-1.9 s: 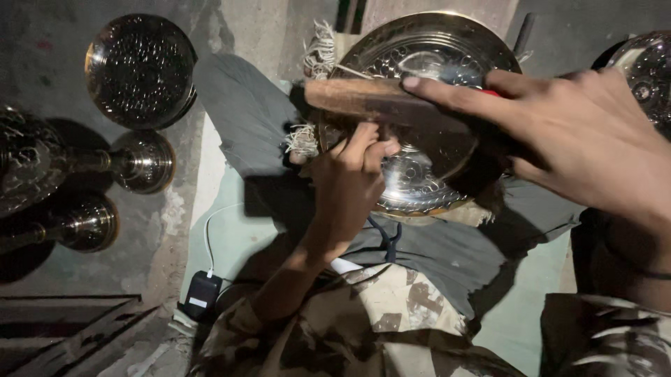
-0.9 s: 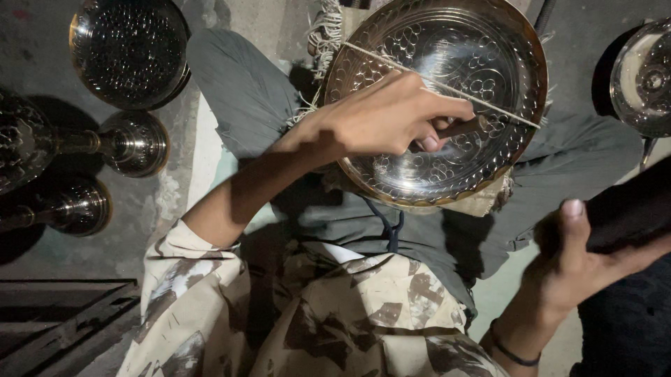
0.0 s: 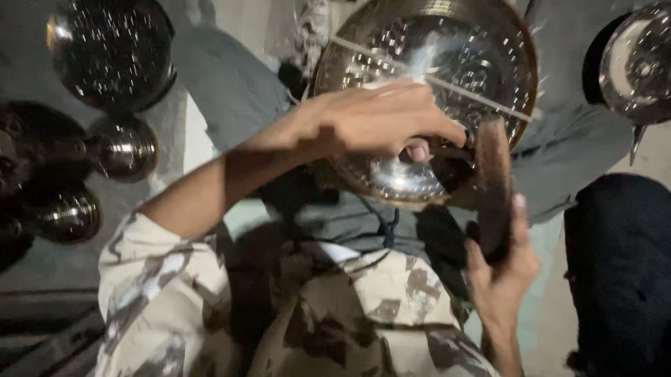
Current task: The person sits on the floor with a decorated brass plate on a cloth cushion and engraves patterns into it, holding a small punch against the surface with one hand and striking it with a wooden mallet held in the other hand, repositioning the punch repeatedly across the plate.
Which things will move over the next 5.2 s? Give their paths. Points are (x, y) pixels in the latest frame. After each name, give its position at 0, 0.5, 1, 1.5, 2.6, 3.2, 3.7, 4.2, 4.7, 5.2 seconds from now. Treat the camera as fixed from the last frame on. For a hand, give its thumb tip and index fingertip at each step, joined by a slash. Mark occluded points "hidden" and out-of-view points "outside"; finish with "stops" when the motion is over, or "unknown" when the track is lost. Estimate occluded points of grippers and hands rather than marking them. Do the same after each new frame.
wooden mallet stick: (494, 188) (496, 172) (542, 97) (557, 121) (514, 199) (611, 128) (451, 92) (512, 82) (620, 98) (618, 59)
small metal punch: (449, 147) (445, 141) (432, 123) (424, 120) (442, 161) (404, 116) (397, 121) (408, 122) (439, 132) (426, 125)
left hand: (433, 148)/(475, 134) (420, 146)/(462, 129) (400, 129)/(439, 110) (395, 122)/(427, 104) (434, 150)/(448, 146) (393, 130)/(404, 102) (393, 129)/(399, 110) (404, 135)/(422, 110) (418, 143)/(448, 114) (408, 141)/(424, 119)
right hand: (476, 242)/(532, 202) (490, 232)/(526, 174) (505, 181)/(534, 125) (523, 188)/(595, 128) (476, 246)/(535, 217) (527, 181)/(616, 155) (517, 142)/(493, 70) (505, 149)/(564, 68) (529, 150)/(630, 105) (510, 134)/(624, 75)

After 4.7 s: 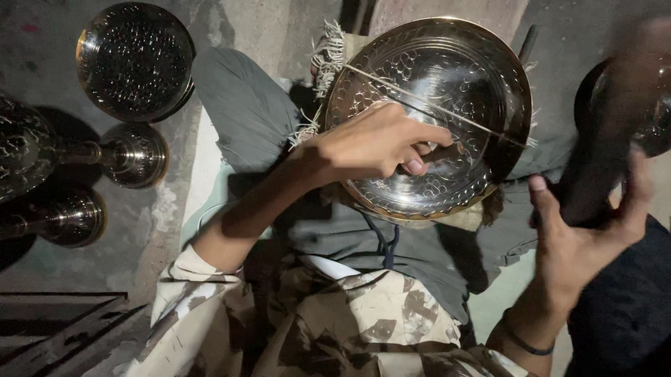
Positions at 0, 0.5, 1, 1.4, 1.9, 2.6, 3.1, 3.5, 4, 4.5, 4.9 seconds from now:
wooden mallet stick: (608, 131) (605, 95) (471, 100) (605, 95) (481, 128) (553, 186) (613, 173) (484, 156) (441, 122) (435, 133) (510, 104)
small metal punch: (440, 154) (428, 146) (422, 147) (434, 148) (424, 150) (438, 149) (434, 150) (430, 158) (416, 151) (385, 153) (414, 152)
left hand: (420, 163)/(449, 137) (410, 160)/(427, 140) (415, 155)/(430, 128) (407, 150)/(443, 127) (403, 160)/(427, 142) (426, 160)/(452, 128) (409, 160)/(434, 139) (412, 167)/(428, 155) (399, 152)/(424, 138) (388, 160)/(388, 150) (408, 161)/(413, 143)
right hand: (525, 175)/(617, 138) (507, 159)/(610, 110) (488, 176)/(499, 95) (500, 177)/(521, 112) (502, 193)/(547, 122) (494, 233)/(564, 205) (518, 214)/(553, 173) (496, 213)/(521, 144) (488, 183)/(472, 100) (521, 180)/(467, 115) (501, 175)/(543, 98)

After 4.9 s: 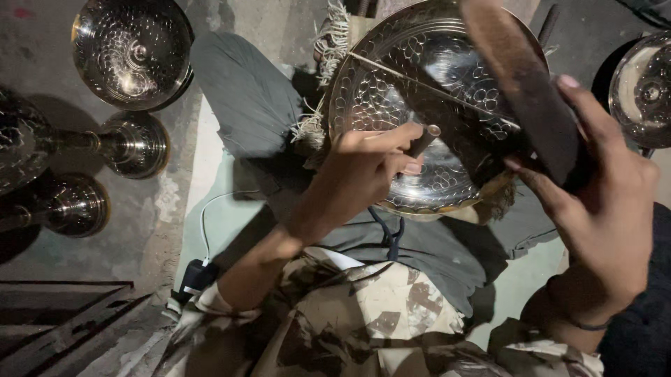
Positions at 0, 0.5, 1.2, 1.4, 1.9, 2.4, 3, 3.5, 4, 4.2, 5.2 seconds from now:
wooden mallet stick: (526, 92) (503, 98) (494, 203) (487, 201) (492, 108) (441, 127) (485, 84) (464, 130) (549, 162) (553, 193) (530, 234)
small metal punch: (421, 142) (425, 138) (445, 174) (444, 181) (425, 143) (386, 149) (407, 137) (414, 148) (447, 160) (451, 175) (444, 206)
left hand: (415, 152)/(421, 133) (417, 148)/(422, 126) (421, 167)/(445, 166) (407, 176)/(437, 176) (397, 151)/(427, 137) (397, 151)/(388, 149) (399, 151)/(407, 134) (404, 150)/(421, 137) (432, 170)/(459, 145) (433, 172)/(467, 161) (418, 181)/(459, 200)
right hand: (513, 168)/(563, 86) (518, 173)/(561, 90) (489, 243)/(525, 213) (483, 248)/(516, 213) (505, 180)/(532, 130) (534, 177)/(474, 112) (507, 143)/(531, 48) (528, 181)/(508, 109) (513, 232)/(548, 198) (490, 244)/(562, 199) (455, 254)/(530, 242)

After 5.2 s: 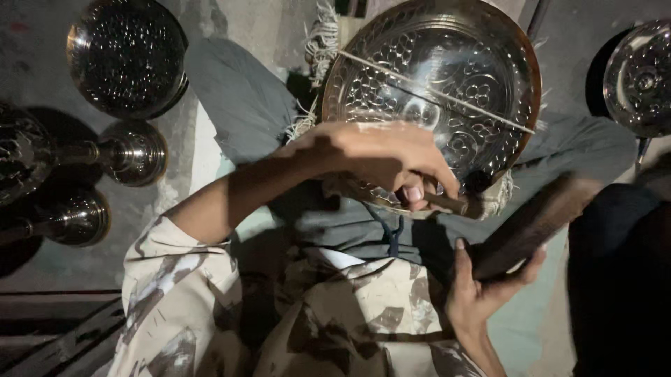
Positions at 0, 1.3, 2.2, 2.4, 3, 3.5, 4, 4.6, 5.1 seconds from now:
wooden mallet stick: (529, 227) (445, 122) (443, 94) (439, 85) (437, 118) (426, 115) (431, 83) (484, 105) (504, 87)
small metal punch: (442, 202) (400, 141) (396, 141) (401, 141) (396, 146) (390, 145) (390, 147) (422, 140) (400, 146)
left hand: (415, 178)/(457, 195) (393, 148)/(402, 134) (402, 154)/(401, 156) (399, 149)/(404, 151) (402, 149)/(397, 159) (406, 152)/(394, 157) (409, 155)/(394, 162) (424, 152)/(420, 145) (416, 159)/(406, 149)
right hand: (456, 250)/(530, 235) (538, 178)/(480, 106) (521, 139)/(476, 80) (517, 153)/(462, 89) (536, 158)/(472, 105) (506, 161)/(449, 97) (516, 148)/(458, 63) (547, 170)/(503, 85) (528, 156)/(546, 61)

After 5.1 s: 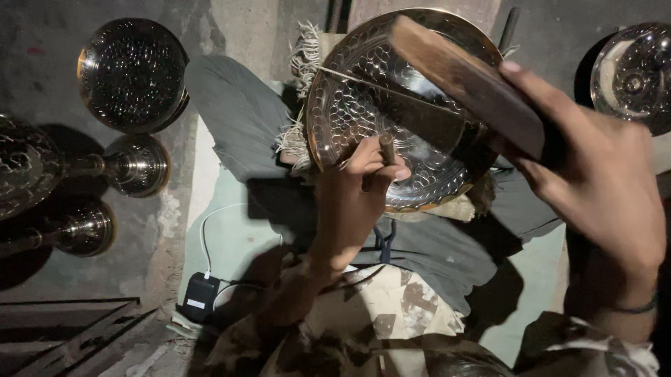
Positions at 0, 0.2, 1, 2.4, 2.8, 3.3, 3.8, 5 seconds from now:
wooden mallet stick: (482, 92) (448, 90) (458, 126) (531, 192) (579, 212) (490, 217) (558, 202) (454, 125)
small metal punch: (388, 152) (387, 152) (410, 152) (462, 191) (458, 199) (448, 209) (461, 185) (412, 151)
left hand: (403, 164)/(394, 154) (402, 161)/(394, 161) (415, 158)/(410, 157) (443, 190)/(476, 175) (443, 191)/(475, 188) (432, 210)/(437, 209) (435, 188)/(473, 176) (417, 150)/(415, 154)
right hand: (511, 159)/(518, 67) (509, 158)/(479, 67) (564, 174)/(495, 116) (503, 234)/(537, 193) (507, 232)/(595, 223) (476, 249)/(516, 221) (501, 227)/(580, 217) (525, 150)/(488, 90)

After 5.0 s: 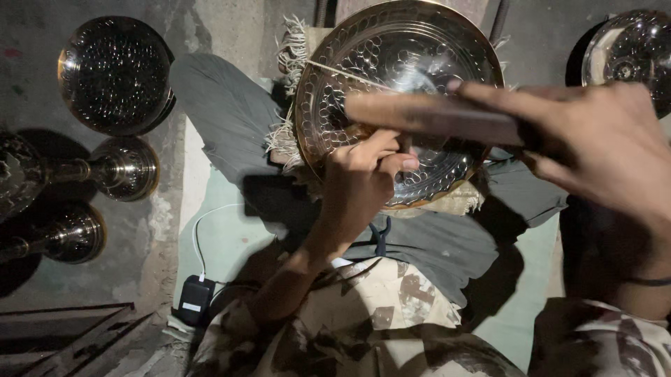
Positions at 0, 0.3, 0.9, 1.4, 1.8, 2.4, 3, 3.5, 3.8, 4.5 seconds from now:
wooden mallet stick: (446, 118) (477, 79) (524, 159) (545, 192) (516, 199) (563, 206) (500, 183) (550, 161) (584, 121) (457, 90)
small metal punch: (405, 147) (419, 139) (457, 164) (459, 190) (464, 188) (464, 193) (454, 174) (413, 136) (404, 134) (404, 128)
left hand: (410, 145)/(407, 149) (417, 153)/(416, 142) (440, 170)/(464, 145) (436, 181)/(473, 178) (453, 187)/(477, 189) (449, 186)/(487, 195) (436, 174)/(458, 168) (429, 153)/(424, 142) (409, 149)/(414, 134) (405, 143)/(403, 138)
right hand: (518, 142)/(479, 82) (521, 146)/(489, 61) (520, 201)/(565, 136) (503, 220)/(554, 186) (491, 229)/(536, 199) (494, 221)/(535, 216) (493, 226)/(523, 181) (508, 204)/(552, 164) (518, 175)/(545, 159) (516, 138)/(500, 67)

